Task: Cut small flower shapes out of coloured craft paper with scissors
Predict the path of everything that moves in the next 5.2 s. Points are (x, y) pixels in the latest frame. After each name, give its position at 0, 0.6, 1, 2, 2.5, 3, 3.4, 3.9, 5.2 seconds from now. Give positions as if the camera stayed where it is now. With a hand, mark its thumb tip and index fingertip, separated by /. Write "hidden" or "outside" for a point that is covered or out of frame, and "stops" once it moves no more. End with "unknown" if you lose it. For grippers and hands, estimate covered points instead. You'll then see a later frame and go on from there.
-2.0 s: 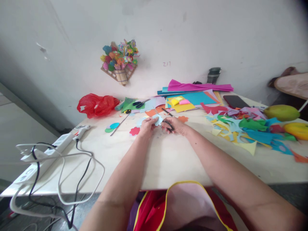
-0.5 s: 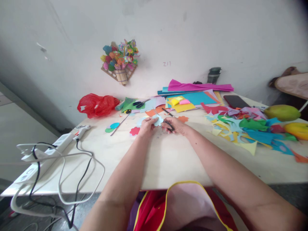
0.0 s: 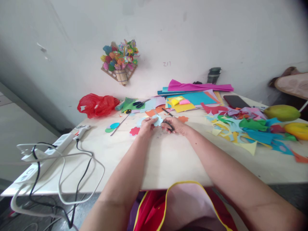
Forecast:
black-handled scissors: (167, 122) (166, 123) (166, 123) (171, 113) (169, 113) (167, 115) (167, 115) (168, 118) (165, 121)
light blue paper flower: (158, 120) (156, 120) (156, 120) (159, 123) (162, 124) (161, 119) (160, 119) (154, 115) (152, 114)
left hand: (159, 117)/(154, 120) (159, 117)/(152, 120) (158, 116)/(153, 119) (163, 122)/(158, 122) (166, 126)/(162, 121) (164, 123)/(162, 121) (164, 123)/(162, 123) (159, 117)/(156, 117) (157, 115)/(154, 115)
right hand: (159, 127)/(162, 126) (158, 126)/(162, 126) (158, 126)/(162, 126) (163, 119)/(168, 115) (164, 121)/(166, 115) (164, 124)/(165, 117) (165, 123)/(165, 117) (160, 122)/(165, 121) (158, 123)/(161, 125)

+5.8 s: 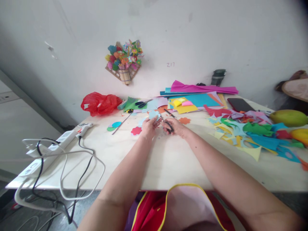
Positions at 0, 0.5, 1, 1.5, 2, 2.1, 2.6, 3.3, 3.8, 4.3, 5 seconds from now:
right hand: (159, 125)/(162, 126) (159, 125)/(163, 126) (159, 124)/(163, 126) (159, 126)/(163, 126) (158, 125)/(163, 126) (158, 125)/(163, 126) (162, 123)/(166, 125) (163, 126)/(168, 128) (161, 125)/(165, 127) stops

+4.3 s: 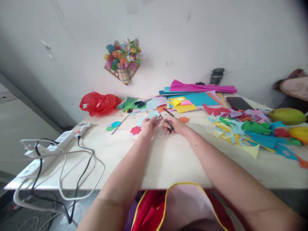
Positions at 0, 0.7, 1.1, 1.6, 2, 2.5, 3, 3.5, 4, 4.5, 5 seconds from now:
black-handled scissors: (166, 121) (166, 122) (166, 122) (166, 122) (167, 122) (167, 123) (167, 123) (167, 122) (167, 122) (171, 113) (175, 111)
light blue paper flower: (154, 114) (154, 115) (154, 115) (154, 115) (153, 114) (153, 114) (153, 114) (153, 114) (153, 115) (159, 117) (165, 115)
left hand: (158, 115)/(156, 115) (159, 115)/(156, 115) (159, 115)/(156, 115) (158, 115)/(156, 115) (158, 114)/(155, 115) (157, 115)/(155, 115) (156, 115)/(154, 115) (157, 115)/(154, 115) (157, 114)/(154, 115) (164, 117)/(160, 119) (170, 127)/(166, 123)
right hand: (159, 124)/(163, 126) (158, 125)/(162, 126) (158, 125)/(163, 125) (158, 125)/(164, 126) (157, 124)/(164, 126) (159, 125)/(164, 126) (158, 126)/(164, 126) (159, 126)/(164, 126) (159, 126)/(165, 126) (163, 119)/(168, 115) (167, 115)/(171, 111)

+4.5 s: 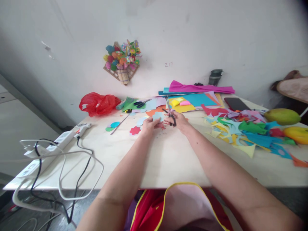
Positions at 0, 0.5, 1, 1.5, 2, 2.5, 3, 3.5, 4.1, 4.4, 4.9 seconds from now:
black-handled scissors: (170, 113) (174, 111) (169, 112) (172, 112) (169, 113) (169, 115) (167, 120) stops
left hand: (163, 117)/(159, 120) (169, 127)/(165, 123) (163, 121)/(158, 122) (162, 121)/(157, 122) (162, 122)/(161, 120) (160, 117)/(157, 118) (157, 117)/(155, 116) stops
right hand: (162, 119)/(167, 115) (166, 115)/(170, 112) (163, 119)/(167, 114) (165, 118)/(168, 113) (163, 120)/(166, 114) (161, 120)/(166, 118) (161, 123)/(165, 125) (160, 125)/(165, 127) stops

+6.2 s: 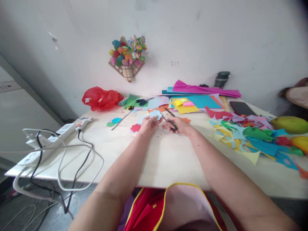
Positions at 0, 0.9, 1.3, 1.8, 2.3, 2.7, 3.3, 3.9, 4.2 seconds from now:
black-handled scissors: (168, 121) (168, 121) (169, 120) (172, 113) stops
light blue paper flower: (156, 115) (155, 114) (155, 114) (159, 116) (162, 118) (164, 118) (163, 119) (162, 122) (162, 117)
left hand: (159, 116)/(158, 115) (158, 116)/(157, 115) (158, 116)/(158, 114) (161, 118)/(160, 117) (164, 120)/(162, 119) (163, 119)/(162, 116) (165, 121)/(162, 121) (165, 120)/(162, 121) (166, 120)/(164, 119)
right hand: (162, 124)/(167, 126) (160, 126)/(167, 126) (162, 125)/(166, 124) (164, 120)/(168, 115) (164, 119)/(169, 114) (166, 119)/(169, 114) (168, 119)/(170, 116) (166, 121)/(168, 116) (165, 118)/(169, 114)

